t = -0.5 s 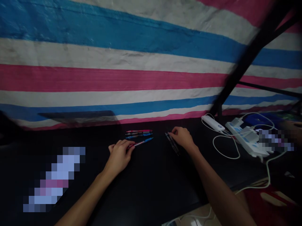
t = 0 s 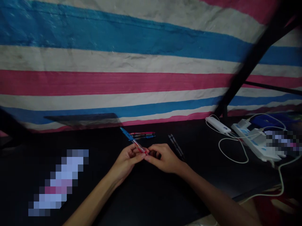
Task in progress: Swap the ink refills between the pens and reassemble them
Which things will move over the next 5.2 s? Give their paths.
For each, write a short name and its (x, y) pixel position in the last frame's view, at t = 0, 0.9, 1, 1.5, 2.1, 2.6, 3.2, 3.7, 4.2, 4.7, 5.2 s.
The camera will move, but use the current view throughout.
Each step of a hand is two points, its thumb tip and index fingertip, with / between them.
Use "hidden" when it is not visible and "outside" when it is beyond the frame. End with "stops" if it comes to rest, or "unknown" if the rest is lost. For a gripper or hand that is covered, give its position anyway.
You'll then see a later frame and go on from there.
blue pen grip section with red refill: (127, 135) (134, 141) (134, 141) (137, 145) (142, 152) (141, 152) (138, 144) (136, 142) (136, 143) (137, 142) (135, 140)
clear pen barrel with red top: (141, 148) (150, 139) (149, 139) (152, 143) (153, 151) (154, 149) (151, 144) (151, 141) (151, 141) (152, 140) (157, 136)
left hand: (145, 153)/(145, 148) (133, 143)/(132, 139) (133, 144)/(132, 140) (136, 147)/(135, 145) (138, 154)/(142, 150) (138, 153)/(140, 152) (137, 146)/(136, 142) (135, 144)/(135, 141) (135, 145)/(135, 141) (135, 144)/(136, 142) (132, 142)/(133, 140)
right hand: (147, 157)/(147, 156) (158, 142)/(157, 138) (158, 142)/(158, 138) (157, 143)/(155, 142) (157, 151)/(156, 156) (155, 150)/(152, 149) (156, 142)/(155, 142) (156, 142)/(156, 142) (156, 141)/(156, 138) (157, 142)/(157, 140) (160, 139)/(160, 134)

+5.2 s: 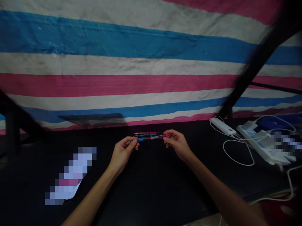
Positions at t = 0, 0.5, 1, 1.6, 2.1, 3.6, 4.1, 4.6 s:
blue pen grip section with red refill: (140, 139) (138, 138) (139, 139) (140, 140) (146, 144) (134, 132) (134, 132) (125, 130)
clear pen barrel with red top: (161, 136) (165, 132) (164, 133) (165, 133) (159, 139) (146, 143) (138, 145) (129, 139)
left hand: (138, 142)/(138, 139) (136, 141)/(135, 137) (137, 142)/(137, 137) (138, 142)/(138, 138) (144, 146)/(143, 142) (132, 140)/(136, 137) (135, 139)/(137, 138) (128, 135)/(130, 134)
right hand: (164, 138)/(164, 134) (171, 131)/(169, 130) (170, 131)/(169, 132) (168, 133)/(167, 133) (164, 136)/(163, 137) (151, 147)/(151, 146) (145, 146)/(143, 146) (139, 147)/(135, 149)

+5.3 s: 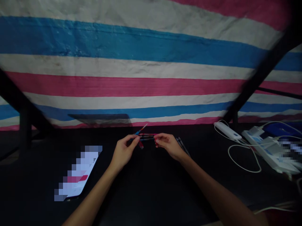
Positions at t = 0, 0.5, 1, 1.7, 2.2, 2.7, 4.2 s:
blue pen grip section with red refill: (138, 133) (146, 142) (145, 140) (142, 137) (142, 139) (146, 143) (145, 141)
clear pen barrel with red top: (141, 144) (149, 151) (148, 153) (158, 132) (167, 132) (159, 139) (160, 138)
left hand: (139, 138)/(141, 138) (152, 149)/(151, 153) (150, 147)/(150, 150) (144, 144)/(145, 146) (142, 143)/(141, 151) (146, 148)/(145, 154) (146, 147)/(147, 150)
right hand: (156, 141)/(154, 138) (153, 140)/(149, 137) (159, 138)/(156, 137) (164, 136)/(164, 135) (173, 131)/(171, 130) (163, 138)/(161, 138) (162, 141)/(160, 135)

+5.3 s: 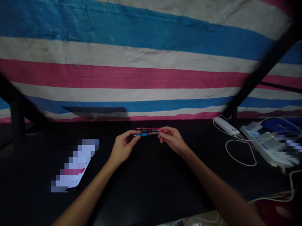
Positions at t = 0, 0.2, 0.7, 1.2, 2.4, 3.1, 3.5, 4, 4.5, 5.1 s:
right hand: (160, 134)/(159, 131) (159, 134)/(158, 132) (159, 132)/(159, 142) (162, 129)/(157, 138) (159, 133)/(160, 138) (156, 138)/(156, 139) (156, 139)/(156, 135) (157, 139)/(157, 135) (158, 134)/(161, 147) (158, 135)/(162, 140)

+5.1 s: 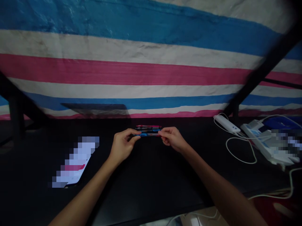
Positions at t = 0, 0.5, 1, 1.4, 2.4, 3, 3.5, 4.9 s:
blue pen grip section with red refill: (143, 135) (149, 137) (151, 137) (173, 142) (177, 145) (178, 144) (182, 141) (190, 146)
clear pen barrel with red top: (155, 135) (160, 129) (162, 129) (181, 126) (184, 127) (182, 126) (183, 122) (183, 135)
left hand: (140, 137)/(142, 135) (146, 140)/(147, 145) (150, 142)/(152, 142) (152, 146)/(153, 141) (151, 145)/(152, 143) (151, 145)/(152, 144) (149, 144)/(151, 143) (141, 139)/(142, 137)
right hand: (158, 133)/(162, 138) (162, 128)/(160, 128) (164, 124)/(164, 127) (185, 115)/(183, 124) (185, 117)/(186, 126) (187, 115)/(184, 126) (186, 116)/(182, 120) (183, 134)/(181, 132)

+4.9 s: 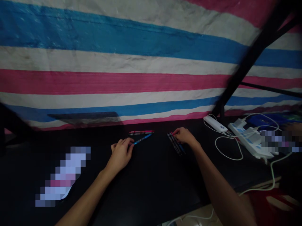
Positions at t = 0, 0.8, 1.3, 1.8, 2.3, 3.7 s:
blue pen: (140, 141) (144, 137) (146, 138) (136, 138) (130, 144) (139, 142)
left hand: (133, 145)/(135, 143) (130, 137)/(131, 138) (135, 143)/(136, 140) (140, 152)/(142, 144) (143, 154)/(141, 149) (134, 144)/(133, 140)

